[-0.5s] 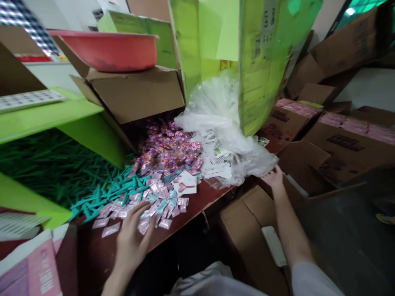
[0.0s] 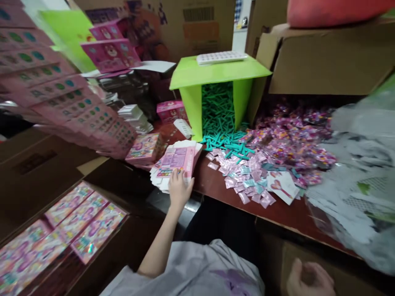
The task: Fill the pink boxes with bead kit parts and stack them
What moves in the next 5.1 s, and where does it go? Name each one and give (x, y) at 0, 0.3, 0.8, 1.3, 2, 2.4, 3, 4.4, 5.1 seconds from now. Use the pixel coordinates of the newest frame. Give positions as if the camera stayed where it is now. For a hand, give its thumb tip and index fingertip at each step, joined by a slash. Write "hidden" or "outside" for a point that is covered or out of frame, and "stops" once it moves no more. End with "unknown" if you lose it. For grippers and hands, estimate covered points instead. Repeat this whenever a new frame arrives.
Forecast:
pink bead kit box: (178, 160) (174, 157) (214, 178) (230, 205) (221, 222) (221, 226) (230, 209) (234, 229) (234, 229)
white plastic pegboard: hidden hidden hidden hidden hidden hidden hidden (341, 189) (328, 171)
left hand: (192, 179)/(185, 171) (183, 182)/(182, 172) (195, 181)/(194, 169) (218, 192)/(211, 175) (220, 195)/(223, 195) (220, 203)/(218, 210) (263, 279)/(261, 271) (223, 173)/(226, 166) (226, 156)/(223, 152)

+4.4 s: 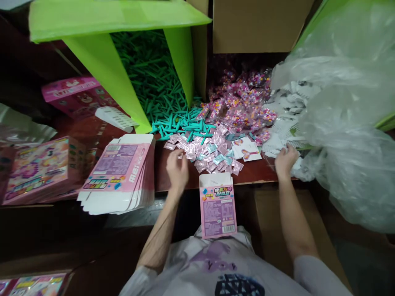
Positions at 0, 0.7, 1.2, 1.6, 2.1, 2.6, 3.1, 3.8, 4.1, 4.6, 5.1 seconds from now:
pink bead kit box: (218, 210) (218, 210) (218, 210) (218, 210) (218, 210) (218, 210) (218, 210) (218, 216) (218, 216) (217, 215) (221, 220)
white plastic pegboard: (283, 140) (273, 128) (299, 131) (306, 134) (322, 141) (246, 151) (248, 154) (222, 166) (221, 167) hidden hidden
bag of colorful beads: hidden hidden (275, 131) (270, 135) (259, 144) (221, 170) (200, 178) hidden hidden hidden hidden
teal plastic pen: hidden hidden hidden (191, 164) (214, 182) hidden hidden hidden hidden hidden hidden
left hand: (189, 163)/(190, 154) (187, 142)/(182, 139) unknown
right hand: (281, 151)/(285, 145) (267, 139)/(275, 140) (284, 131)/(284, 130) unknown

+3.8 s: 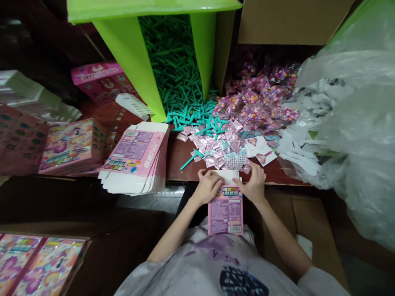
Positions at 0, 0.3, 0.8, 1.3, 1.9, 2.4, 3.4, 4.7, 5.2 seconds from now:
pink bead kit box: (225, 209) (225, 209) (225, 208) (227, 214) (221, 219) (221, 219) (219, 212) stops
white plastic pegboard: (235, 161) (232, 162) hidden hidden (222, 191) (222, 195) (217, 185) (223, 189) (220, 191)
left hand: (223, 183)/(225, 183) (226, 186)/(224, 188) (213, 183)/(212, 181) (212, 188)/(214, 184) (205, 193)/(210, 187) (205, 196)/(211, 186) (207, 191)/(200, 177) (209, 193)/(214, 181) (208, 192)/(211, 182)
right hand: (235, 176)/(244, 165) (234, 167)/(237, 153) (232, 181)/(230, 181) (246, 189)/(248, 181) (232, 191)/(229, 185) (227, 187)/(227, 185) (234, 184)/(231, 174) (232, 184)/(230, 181) (233, 189)/(230, 181)

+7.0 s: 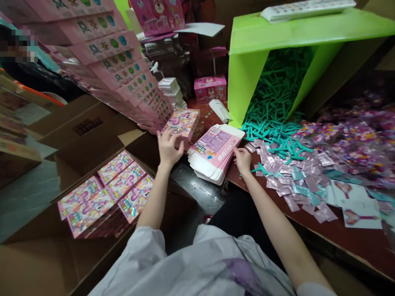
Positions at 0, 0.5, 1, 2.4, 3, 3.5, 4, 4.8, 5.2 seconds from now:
pink bead kit box: (216, 146) (242, 157) (268, 182) (271, 233) (278, 235) (280, 230) (281, 225) (286, 228) (287, 226)
pink bead kit box: hidden (211, 147) (222, 152) stops
white picture card: (357, 206) (357, 206) (357, 206) (357, 206) (357, 206) (357, 206) (357, 206) (331, 217) (281, 197)
left hand: (183, 144)/(184, 138) (203, 151)/(200, 147) (214, 165)/(205, 161) (263, 195)/(261, 190) (263, 195)/(265, 199) unknown
right hand: (230, 150)/(234, 152) (256, 164)/(260, 159) (287, 191)/(292, 179) (287, 208)/(286, 207) (303, 206)/(292, 206) unknown

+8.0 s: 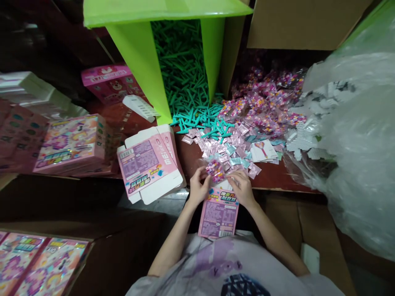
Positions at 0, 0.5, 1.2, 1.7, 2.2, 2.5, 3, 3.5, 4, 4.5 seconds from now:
pink bead kit box: (219, 211) (219, 211) (218, 220) (216, 225) (25, 110) (55, 140) (58, 136) stops
pink bead kit box: (149, 163) (149, 163) (149, 163) (149, 163) (149, 163) (148, 166) (175, 169) (214, 216) (214, 221) (233, 213)
left hand: (209, 176)/(206, 165) (217, 191)/(218, 199) (211, 196)/(215, 191) (213, 216)/(214, 208) (33, 165)/(8, 159) (71, 175)/(63, 161) (149, 171)/(157, 165) (204, 189)/(207, 187) (207, 192)/(205, 193) (258, 236)/(256, 224)
right hand: (229, 178)/(228, 179) (241, 189)/(241, 182) (232, 196)/(230, 195) (235, 213)/(233, 210) (189, 171)/(190, 166) (174, 167)/(177, 161) (194, 188)/(196, 181) (231, 184)/(227, 186) (226, 191)/(224, 191) (271, 155)/(278, 153)

